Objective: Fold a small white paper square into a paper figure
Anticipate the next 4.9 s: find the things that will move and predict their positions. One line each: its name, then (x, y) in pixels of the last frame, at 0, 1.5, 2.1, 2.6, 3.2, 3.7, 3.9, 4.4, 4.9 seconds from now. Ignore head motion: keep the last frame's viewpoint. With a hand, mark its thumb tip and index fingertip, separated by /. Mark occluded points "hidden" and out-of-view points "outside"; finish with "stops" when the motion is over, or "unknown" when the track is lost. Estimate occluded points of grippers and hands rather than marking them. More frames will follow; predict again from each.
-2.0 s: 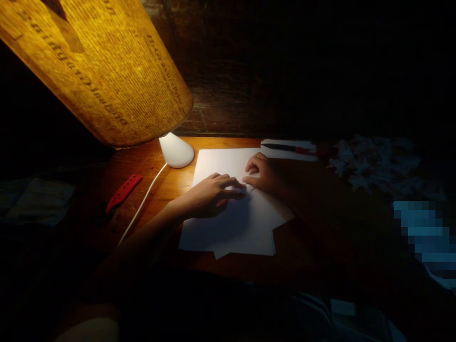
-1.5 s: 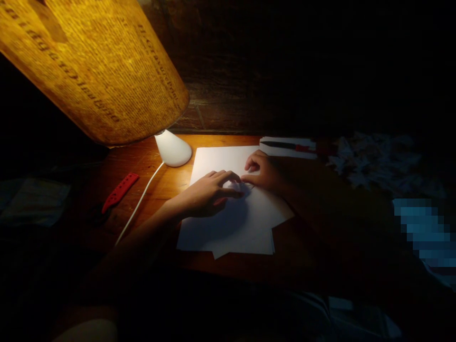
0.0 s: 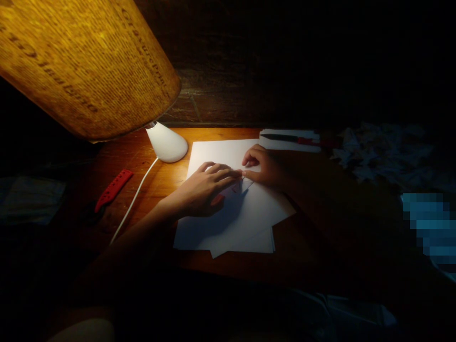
right hand: (242, 174)/(244, 167) (242, 184)/(242, 172) (242, 183)/(242, 171) (246, 179)/(242, 171) (244, 175)/(242, 170) stops

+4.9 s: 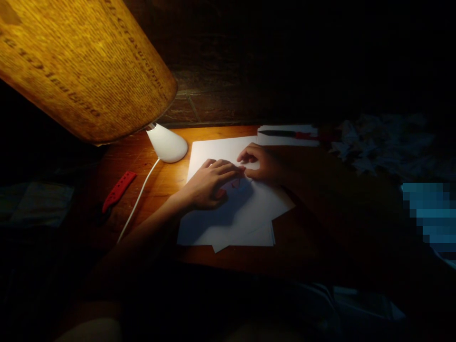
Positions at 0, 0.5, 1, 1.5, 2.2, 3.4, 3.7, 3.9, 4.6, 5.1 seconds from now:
small folded white paper: (241, 178) (240, 178) (242, 178) (243, 178) (237, 172) (231, 169) (232, 172) (234, 172) (240, 173) (242, 172)
left hand: (222, 194)/(247, 177) (223, 193)/(246, 177) (223, 193)/(245, 182) (222, 192)/(243, 181) (224, 192)/(243, 179) (235, 177)/(225, 155) (232, 176)/(222, 169) (228, 175)/(228, 176) (231, 186)/(241, 179) (230, 187)/(243, 177)
right hand: (242, 173)/(239, 164) (240, 173)/(239, 165) (243, 173)/(239, 165) (247, 172)/(238, 163) (241, 174)/(239, 167) (237, 169)/(239, 164) (239, 180)/(237, 169) (240, 179)/(241, 175) (246, 174)/(242, 163) (246, 168)/(248, 166)

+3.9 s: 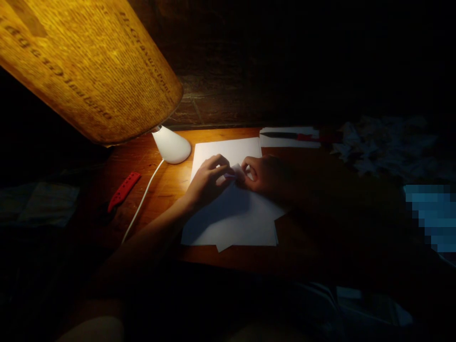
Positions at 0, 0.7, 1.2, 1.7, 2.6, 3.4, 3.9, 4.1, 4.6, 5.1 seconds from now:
left hand: (231, 176)/(230, 177) (234, 187)/(244, 180) stops
right hand: (242, 179)/(244, 175) (249, 174)/(244, 164) (248, 169)/(250, 167) (246, 171)/(249, 170) (248, 178)/(249, 181) (248, 176)/(246, 173) (247, 176)/(249, 176) stops

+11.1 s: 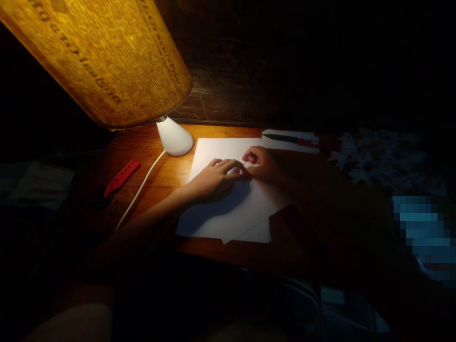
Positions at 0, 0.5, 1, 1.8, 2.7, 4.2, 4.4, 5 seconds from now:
left hand: (230, 182)/(249, 179) (231, 183)/(250, 179) (231, 183)/(249, 179) (231, 183)/(248, 179) (231, 173)/(239, 172) (232, 185)/(250, 183) stops
right hand: (245, 172)/(244, 163) (247, 171)/(243, 161) (249, 171)/(242, 161) (251, 173)/(243, 161) (245, 174)/(243, 169) (246, 168)/(248, 171) stops

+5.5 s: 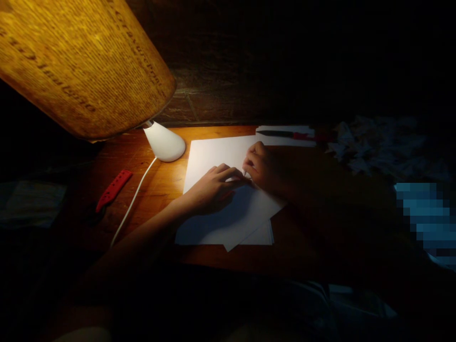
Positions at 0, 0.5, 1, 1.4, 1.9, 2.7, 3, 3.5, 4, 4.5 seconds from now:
right hand: (244, 165)/(246, 169) (242, 166)/(244, 169) (243, 166)/(245, 169) (242, 166)/(244, 169) (242, 167)/(245, 169) (242, 168)/(244, 162) stops

